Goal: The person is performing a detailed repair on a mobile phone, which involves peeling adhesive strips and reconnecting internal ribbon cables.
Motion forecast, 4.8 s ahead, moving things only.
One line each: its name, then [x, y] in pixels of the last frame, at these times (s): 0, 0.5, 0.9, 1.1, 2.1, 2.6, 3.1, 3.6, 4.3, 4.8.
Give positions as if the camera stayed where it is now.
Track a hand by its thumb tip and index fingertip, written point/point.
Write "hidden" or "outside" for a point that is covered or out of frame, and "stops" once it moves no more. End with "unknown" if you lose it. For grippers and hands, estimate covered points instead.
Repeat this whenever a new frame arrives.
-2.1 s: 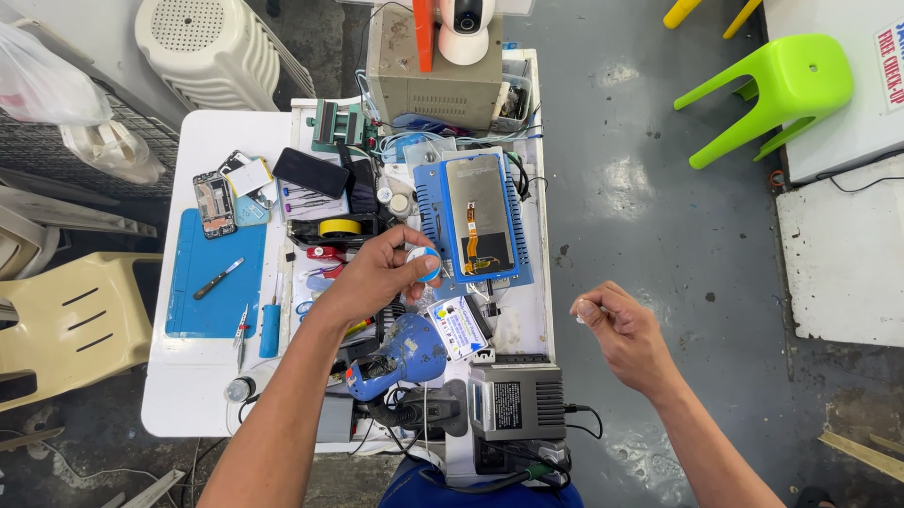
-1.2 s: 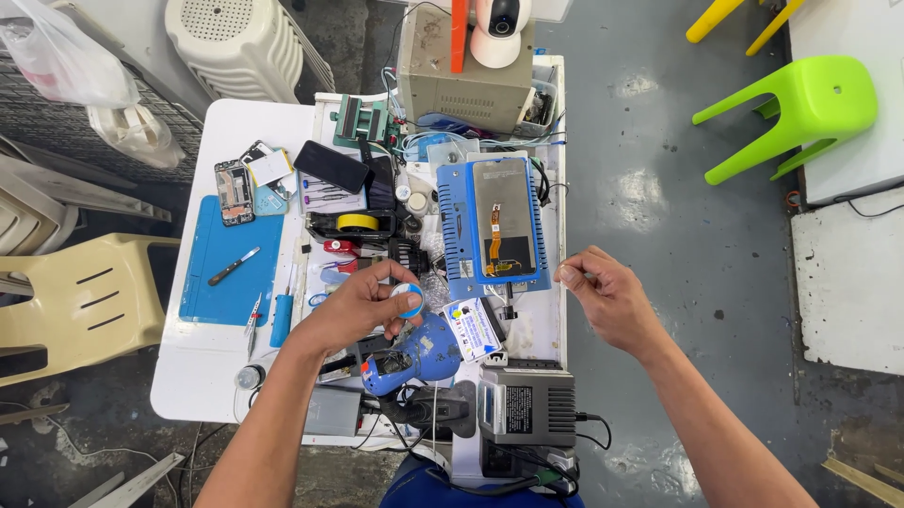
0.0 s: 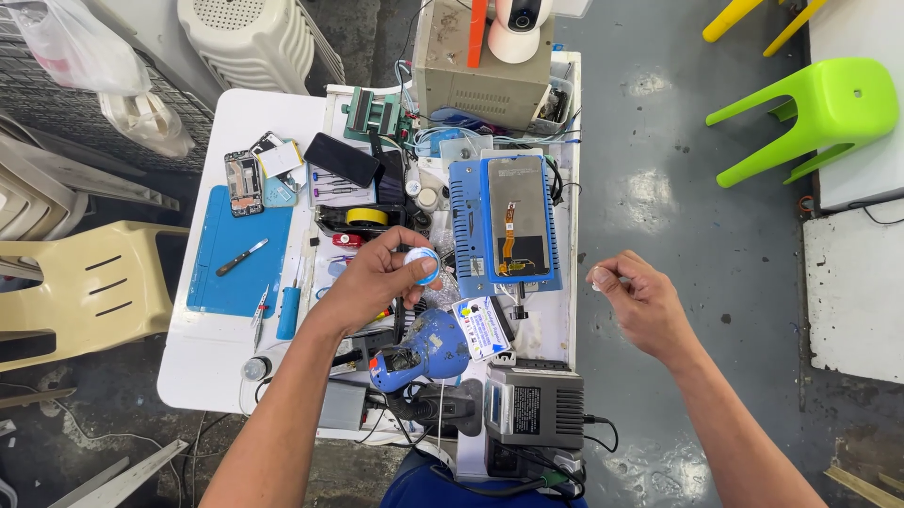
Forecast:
small blue wire spool: [422, 265] [428, 285] [407, 297] [402, 300] [460, 263] [455, 266] [426, 284] [399, 302] [426, 283] [452, 273]
small whitish wad of tape: [596, 282] [595, 280] [575, 274] [569, 273] [620, 321] [614, 329] [588, 310] [569, 278] [597, 314] [613, 334]
left hand: [432, 264]/[431, 251] [439, 285]/[439, 274] [415, 297]/[416, 286] [411, 299]/[411, 288] [470, 265]/[466, 252] [464, 268]/[463, 253] [435, 286]/[433, 272] [408, 303]/[408, 291] [434, 286]/[433, 272] [460, 276]/[459, 262]
right hand: [599, 271]/[588, 284] [598, 270]/[588, 283] [578, 264]/[569, 278] [571, 264]/[564, 278] [625, 306]/[615, 325] [620, 312]/[605, 331] [592, 295]/[579, 311] [573, 269]/[565, 286] [601, 298]/[590, 318] [617, 319]/[604, 336]

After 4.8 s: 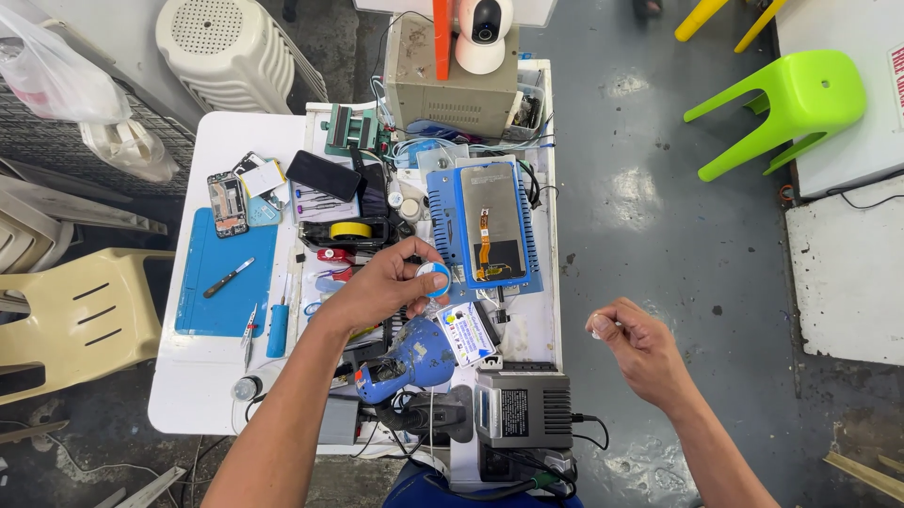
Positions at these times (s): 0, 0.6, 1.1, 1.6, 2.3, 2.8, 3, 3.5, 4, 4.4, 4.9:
small blue wire spool: [434, 279] [423, 291] [398, 310] [386, 316] [419, 291] [441, 281] [442, 282] [421, 296] [402, 308] [397, 318] [410, 302]
small whitish wad of tape: [595, 330] [587, 317] [563, 297] [544, 289] [580, 328] [592, 350] [598, 342] [588, 319] [571, 298] [556, 292] [567, 311]
left hand: [441, 282]/[440, 268] [431, 292]/[429, 278] [406, 314]/[406, 299] [394, 319]/[394, 306] [429, 296]/[427, 280] [451, 284]/[447, 269] [451, 286]/[448, 270] [430, 296]/[429, 286] [410, 311]/[408, 298] [407, 321]/[405, 308] [423, 307]/[420, 292]
right hand: [598, 315]/[587, 332] [592, 304]/[580, 320] [564, 284]/[555, 301] [548, 280]/[541, 297] [582, 312]/[572, 331] [594, 333]/[583, 352] [601, 325]/[591, 345] [590, 304]/[577, 322] [573, 288]/[563, 305] [561, 283]/[553, 299] [571, 300]/[562, 318]

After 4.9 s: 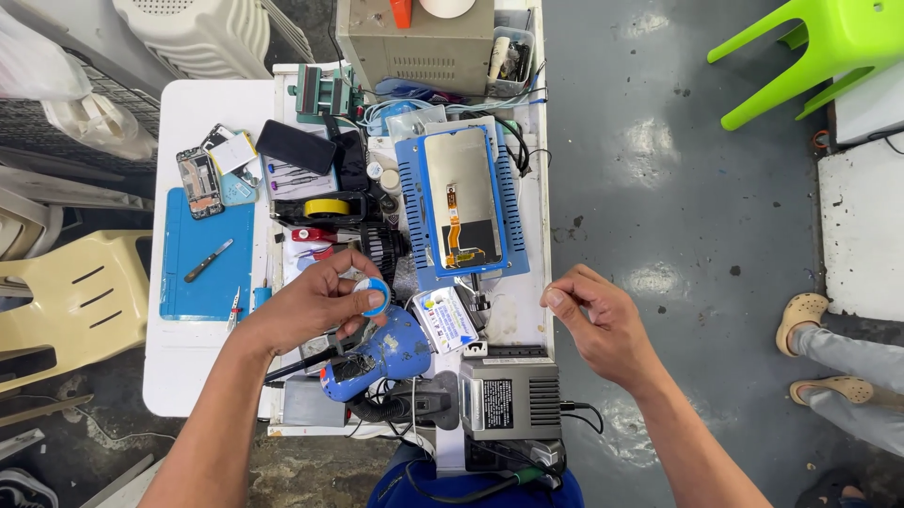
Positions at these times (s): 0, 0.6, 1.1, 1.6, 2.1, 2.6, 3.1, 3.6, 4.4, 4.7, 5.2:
small blue wire spool: [371, 296] [398, 271] [398, 273] [376, 286] [360, 298] [342, 317] [351, 305] [359, 291] [273, 327] [220, 382] outside
small whitish wad of tape: [548, 303] [571, 338] [574, 336] [552, 322] [537, 299] [511, 288] [520, 310] [531, 331] [614, 386] [632, 438] outside
left hand: [384, 302]/[384, 284] [408, 276]/[407, 257] [406, 275]/[406, 261] [386, 290]/[387, 273] [369, 303]/[371, 285] [353, 323]/[355, 305] [362, 310]/[363, 292] [367, 296]/[368, 281] [276, 328]/[284, 316] [226, 383]/[237, 369] outside
right hand: [552, 290]/[542, 310] [574, 321]/[565, 343] [578, 322]/[572, 341] [556, 307]/[546, 325] [541, 289]/[532, 308] [517, 278]/[510, 298] [526, 298]/[517, 317] [536, 324]/[528, 341] [618, 385]/[602, 380] [636, 437]/[625, 426] outside

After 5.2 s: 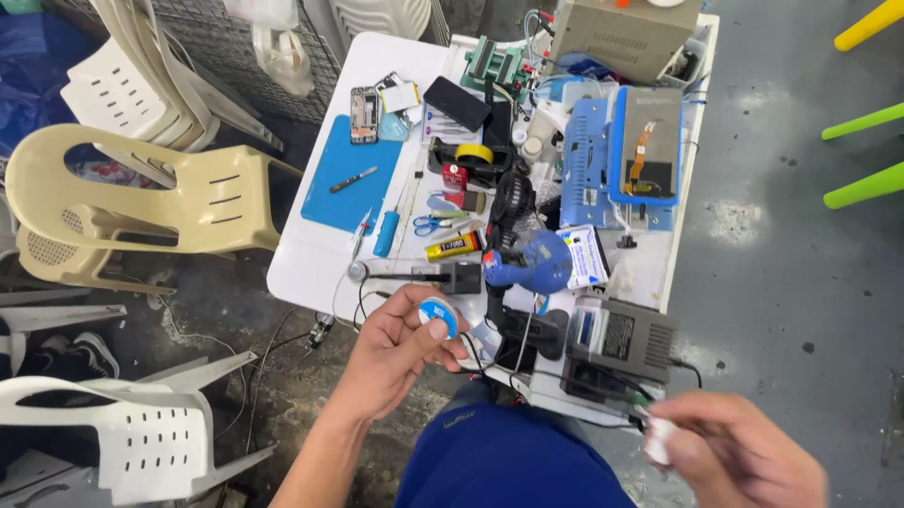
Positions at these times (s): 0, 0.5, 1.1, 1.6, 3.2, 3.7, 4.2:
small blue wire spool: [438, 317] outside [355, 499] [162, 373] [146, 313] [142, 299] [138, 283]
small whitish wad of tape: [658, 440] [632, 496] outside [373, 381] [427, 230] [418, 220] [409, 210]
left hand: [442, 326]/[449, 308] outside/[525, 481] [359, 495]/[348, 473] [161, 370]/[165, 359] [143, 308]/[151, 300] unknown
right hand: [662, 429]/[650, 413] [641, 488]/[614, 463] outside [366, 384]/[373, 375] [422, 233]/[424, 242] [470, 220]/[475, 222] [415, 209]/[416, 214]

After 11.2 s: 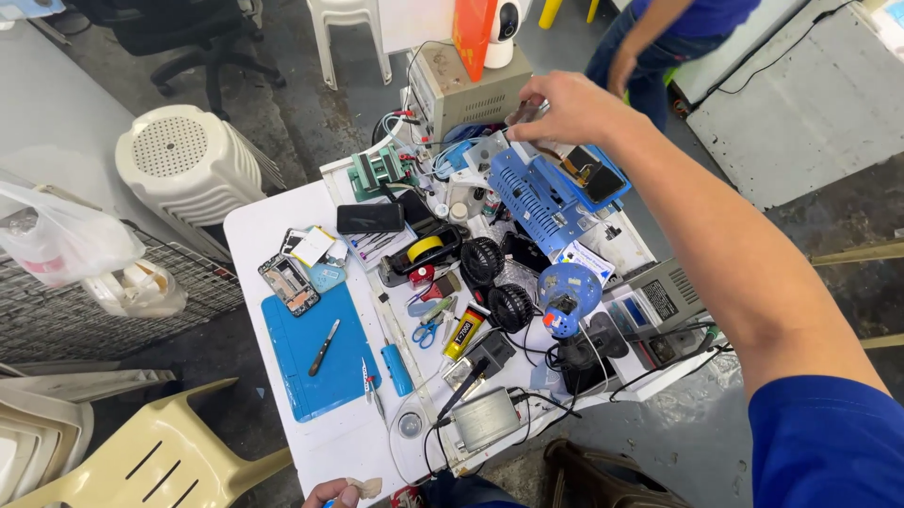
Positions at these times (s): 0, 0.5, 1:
phone display panel with orange ribbon cable: [554, 141] [607, 110] [592, 153]
right hand: [508, 138]/[522, 107] [591, 57]/[570, 68] [571, 102]/[519, 100]

